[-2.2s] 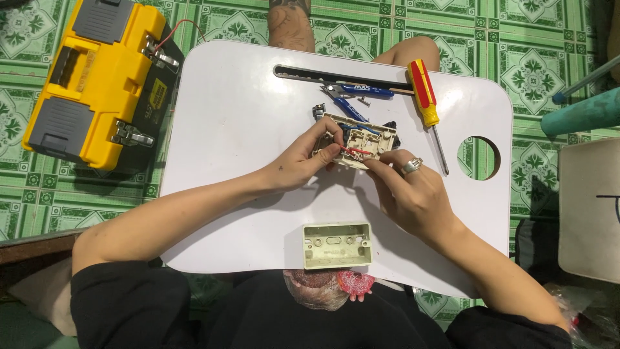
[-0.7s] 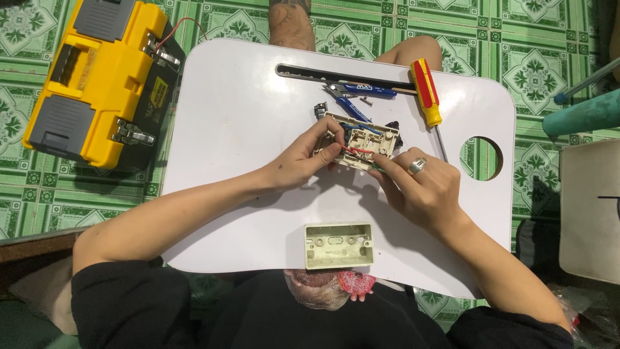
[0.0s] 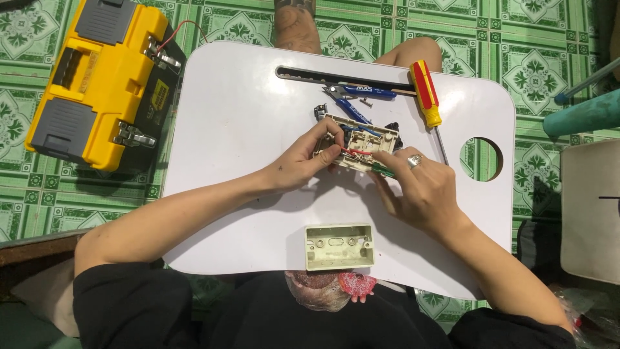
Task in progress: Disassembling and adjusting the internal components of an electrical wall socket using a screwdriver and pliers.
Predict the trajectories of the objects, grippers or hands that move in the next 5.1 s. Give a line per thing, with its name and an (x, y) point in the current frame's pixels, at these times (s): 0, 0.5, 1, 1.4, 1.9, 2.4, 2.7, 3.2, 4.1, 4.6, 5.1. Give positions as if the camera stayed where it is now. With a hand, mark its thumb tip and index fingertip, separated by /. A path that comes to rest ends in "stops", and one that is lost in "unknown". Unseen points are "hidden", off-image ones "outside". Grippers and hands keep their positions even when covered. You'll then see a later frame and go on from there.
cream socket faceplate with wires: (359, 144) (359, 145) (361, 145) (360, 145) (359, 145) (362, 149) (361, 146) (364, 150) (360, 146) (358, 145) (340, 108)
small green screwdriver: (380, 169) (376, 169) (378, 173) (374, 173) (380, 170) (379, 171) (378, 172) (378, 173) hidden hidden (394, 185)
left hand: (339, 145)/(343, 147) (339, 146)/(343, 147) (340, 143)/(345, 146) (339, 143)/(344, 146) (337, 143)/(345, 146) (336, 143)/(344, 146) (337, 145)/(344, 146) (339, 142)/(345, 145) (334, 142)/(341, 145) (335, 143)/(342, 145) (323, 125)/(328, 124)
right hand: (378, 167)/(375, 155) (378, 170)/(376, 163) (379, 169)/(375, 160) (378, 174)/(373, 167) (373, 171)/(373, 158) (377, 170)/(373, 165) (374, 173)/(375, 167) (377, 169)/(376, 161) (369, 169)/(369, 164) (369, 165)/(368, 160) (385, 182)/(387, 181)

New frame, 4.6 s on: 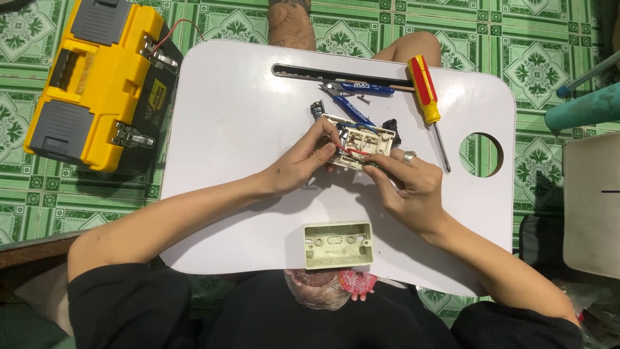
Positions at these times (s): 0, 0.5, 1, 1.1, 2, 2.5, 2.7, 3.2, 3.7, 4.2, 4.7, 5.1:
cream socket faceplate with wires: (356, 143) (337, 106) (342, 109) (340, 104) (302, 73) (339, 108) (348, 118) (338, 106) (356, 139) (360, 145) (361, 152) (363, 155)
small green screwdriver: hidden (392, 184) (366, 216) stops
black socket module: (318, 109) hidden hidden hidden (316, 117) (352, 156) (352, 162) (386, 147) (368, 149) (360, 154) (355, 162) (352, 168)
black socket module: (390, 129) (390, 129) (390, 129) (390, 129) (386, 144) (385, 136) stops
left hand: (332, 142)/(340, 144) (319, 124)/(325, 123) (324, 127)/(330, 126) (320, 121)/(327, 122) (316, 130)/(309, 82) (349, 172)/(342, 136) (353, 187)/(348, 149) (323, 130)/(322, 112) (350, 171)/(354, 120) (345, 164)/(359, 132) (346, 167)/(362, 140) (344, 167)/(359, 147)
right hand: (367, 163)/(366, 158) (384, 180)/(385, 180) (384, 157)/(386, 149) (392, 150)/(390, 128) (392, 163)/(383, 120) (353, 169)/(363, 153) (356, 172)/(365, 160) (393, 151)/(396, 141) (380, 154)/(382, 146) (376, 158)/(377, 157) (373, 161)/(374, 166) (373, 162)/(373, 171)

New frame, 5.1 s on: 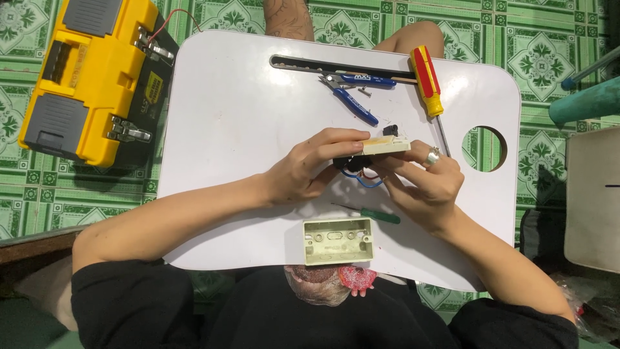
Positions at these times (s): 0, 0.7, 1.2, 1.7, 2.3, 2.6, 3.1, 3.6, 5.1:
cream socket faceplate with wires: (368, 149) (365, 159) (359, 157) (354, 153) (347, 159) stops
large yellow and red screwdriver: (427, 85) (427, 85) (427, 85) (427, 85) (427, 85) (427, 85) (429, 88) (479, 112) (467, 140)
black socket module: (356, 163) (355, 171) (355, 158) (349, 156) stops
left hand: (348, 161)/(364, 142) (350, 174)/(364, 157) (352, 180)/(360, 142) (342, 171)/(361, 141) (337, 170)/(347, 140) (338, 171)/(352, 132) (337, 170)/(360, 134) (329, 173)/(358, 136) (345, 145)/(345, 134)
right hand: (378, 157)/(378, 165) (381, 163)/(412, 153) (360, 164)/(368, 139) (358, 161)/(365, 131) (377, 145)/(386, 121) (427, 122)/(444, 89) (427, 110)/(443, 94) (436, 110)/(491, 88) (423, 146)/(467, 120)

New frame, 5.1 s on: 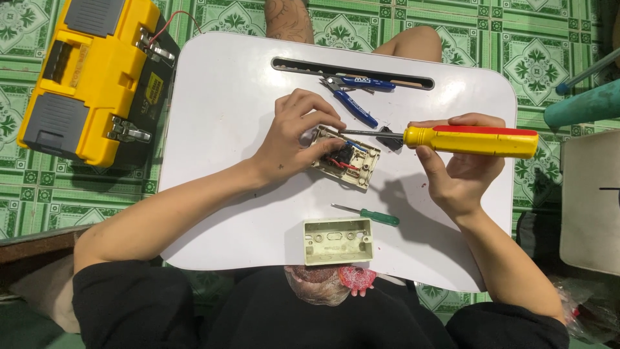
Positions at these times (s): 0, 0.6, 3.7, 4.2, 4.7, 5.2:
cream socket faceplate with wires: (347, 159) (349, 161) (346, 175) (355, 149) stops
large yellow and red screwdriver: (463, 140) (461, 138) hidden (464, 110) (423, 119) (409, 136)
left hand: (344, 146)/(343, 134) (343, 142)/(338, 136) (335, 181)/(341, 173) (347, 161)/(356, 147) stops
right hand: (420, 147)/(463, 121) (415, 145)/(452, 120) (425, 183)/(422, 154) (399, 141)/(416, 113) (376, 147)/(389, 123) (366, 153)/(368, 145)

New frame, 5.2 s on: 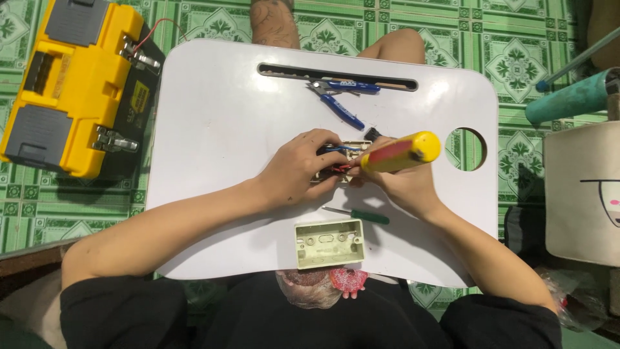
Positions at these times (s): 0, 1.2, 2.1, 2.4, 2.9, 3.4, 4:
large yellow and red screwdriver: (397, 155) (383, 154) (388, 150) (388, 151) (397, 141) (397, 148) (398, 163)

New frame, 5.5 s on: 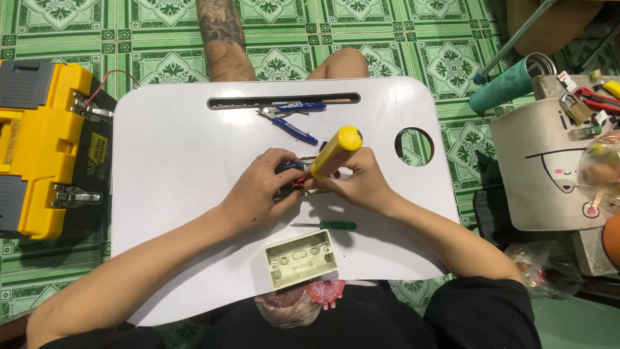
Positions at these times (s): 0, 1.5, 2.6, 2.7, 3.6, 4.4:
cream socket faceplate with wires: (303, 175) (294, 193) (304, 190) (303, 191) (301, 166) (306, 173)
large yellow and red screwdriver: (334, 154) (346, 165) (360, 153) (362, 152) (372, 74) (353, 101)
left hand: (299, 191)/(302, 178) (285, 208)/(290, 194) (297, 205)/(305, 190) (296, 206)/(304, 191) (299, 181)/(301, 165) (297, 170)/(291, 169)

